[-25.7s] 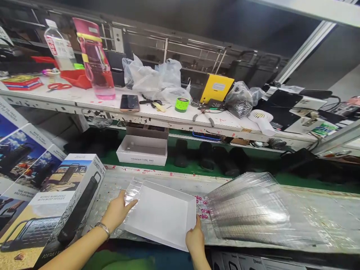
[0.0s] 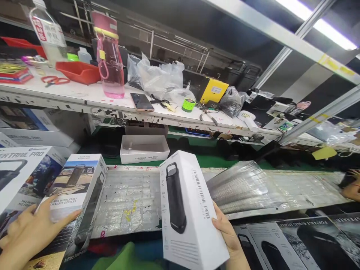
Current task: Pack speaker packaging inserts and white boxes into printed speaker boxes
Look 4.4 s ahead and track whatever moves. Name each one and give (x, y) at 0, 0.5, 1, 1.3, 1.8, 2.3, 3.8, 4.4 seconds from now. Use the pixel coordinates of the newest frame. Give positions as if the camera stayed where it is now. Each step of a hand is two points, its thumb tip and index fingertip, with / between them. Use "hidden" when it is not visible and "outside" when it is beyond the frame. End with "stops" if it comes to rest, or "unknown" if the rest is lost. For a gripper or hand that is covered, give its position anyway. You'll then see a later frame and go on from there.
white box with speaker picture: (190, 210) (163, 194) stops
clear plastic insert: hidden hidden hidden hidden hidden hidden (273, 193) (324, 187)
right hand: (214, 217)/(205, 197) (152, 212)/(156, 198) (251, 222)/(243, 223) (345, 257)/(315, 232) outside outside (272, 210)/(273, 200) (292, 216)/(301, 207)

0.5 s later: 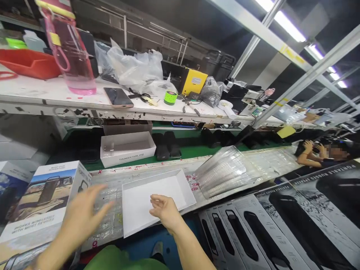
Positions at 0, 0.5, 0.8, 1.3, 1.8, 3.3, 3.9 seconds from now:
clear plastic insert: hidden hidden hidden hidden hidden (254, 173) (293, 162)
left hand: (112, 201)/(107, 188) (150, 210)/(151, 198) (237, 183)/(235, 177) (271, 183)/(265, 177) (286, 202)/(296, 203) (259, 178)/(248, 179) (293, 156)/(282, 159)
right hand: (146, 212)/(150, 196) (238, 202)/(232, 204) (309, 215)/(287, 200) (351, 238)/(340, 220) (345, 233)/(343, 218) (254, 188)/(254, 179) (269, 190)/(276, 181)

